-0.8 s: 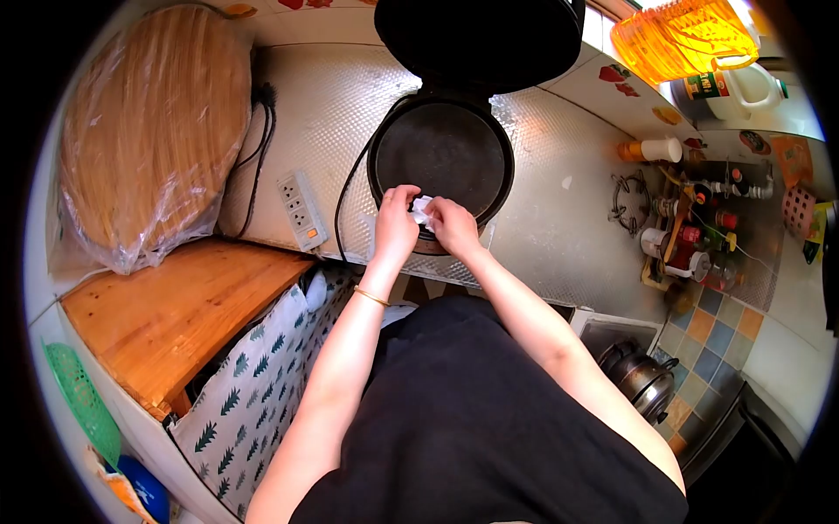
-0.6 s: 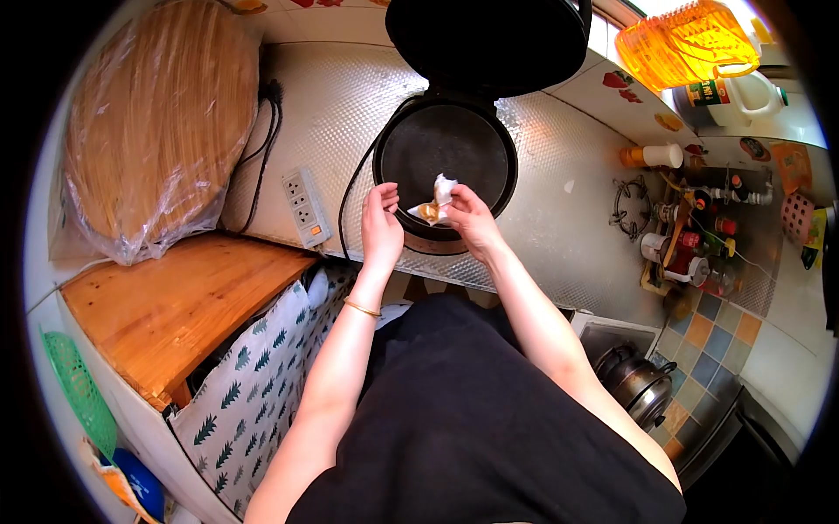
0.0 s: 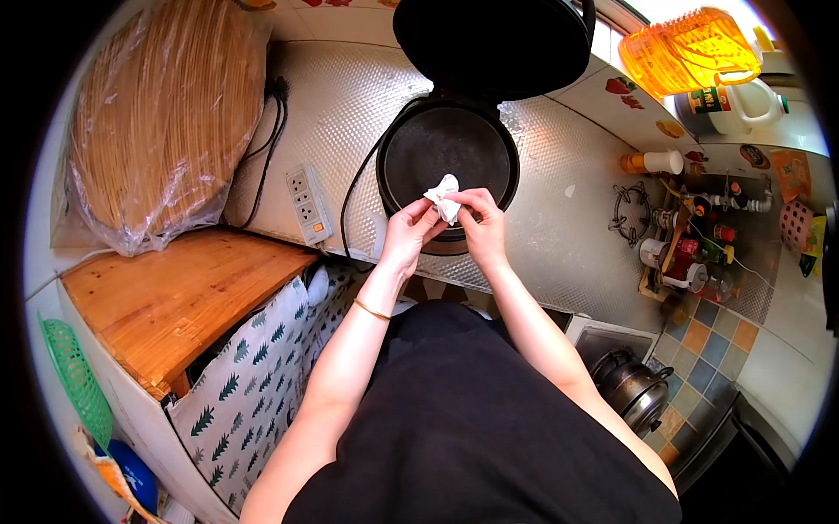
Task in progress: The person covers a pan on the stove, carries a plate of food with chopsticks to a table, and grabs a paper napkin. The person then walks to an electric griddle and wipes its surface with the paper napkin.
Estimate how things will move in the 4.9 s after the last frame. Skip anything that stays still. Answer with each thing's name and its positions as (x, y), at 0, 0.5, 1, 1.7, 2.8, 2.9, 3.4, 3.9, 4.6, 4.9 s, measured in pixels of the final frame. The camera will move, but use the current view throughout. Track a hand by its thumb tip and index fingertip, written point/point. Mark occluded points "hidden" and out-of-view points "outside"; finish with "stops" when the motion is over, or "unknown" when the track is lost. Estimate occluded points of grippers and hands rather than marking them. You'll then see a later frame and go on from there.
crumpled white paper napkin: (444, 199) (438, 204) (463, 209) (481, 177) (473, 158) (436, 169) (480, 138) (418, 189) (401, 178) (421, 201)
left hand: (438, 207)/(444, 197) (434, 211)/(436, 202) (442, 227)/(436, 210) (400, 224)/(401, 207) (389, 233)/(382, 215) (391, 234)/(382, 215) (398, 235)/(389, 212) (398, 235)/(390, 211) (393, 242)/(386, 219) (396, 242)/(387, 220)
right hand: (457, 209)/(449, 199) (458, 210)/(465, 194) (467, 211)/(471, 209) (485, 187)/(486, 179) (477, 171)/(477, 163) (445, 181)/(441, 175) (487, 150)/(483, 138) (434, 200)/(424, 191) (419, 182)/(404, 179) (439, 204)/(426, 200)

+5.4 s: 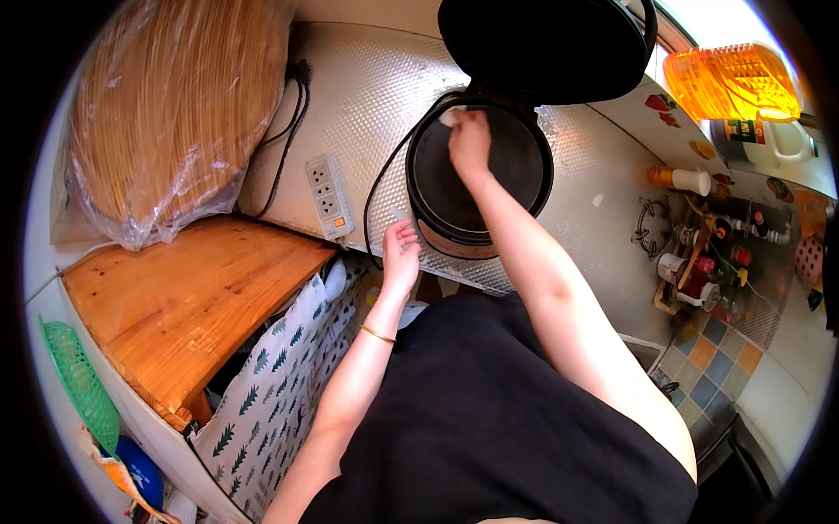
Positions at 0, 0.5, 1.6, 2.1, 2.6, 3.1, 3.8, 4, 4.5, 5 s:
crumpled white paper napkin: (452, 117) (437, 212) (486, 224) (428, 202) (421, 192) (446, 222) (468, 184) (454, 211) (480, 229) (555, 208)
left hand: (414, 247)/(408, 222) (417, 243)/(412, 219) (418, 245)/(410, 220) (419, 245)/(409, 220) (415, 248)/(405, 224) (415, 250)/(406, 224) (413, 254)/(405, 227) (412, 254)/(404, 227) (409, 249)/(402, 223) (437, 246)/(436, 216)
right hand: (460, 125)/(455, 112) (455, 215)/(440, 214) (502, 227)/(489, 220) (438, 205)/(431, 200) (432, 200)/(424, 194) (452, 226)/(454, 226) (475, 192)/(473, 187) (465, 215)/(461, 213) (482, 231)/(486, 229) (550, 221)/(548, 210)

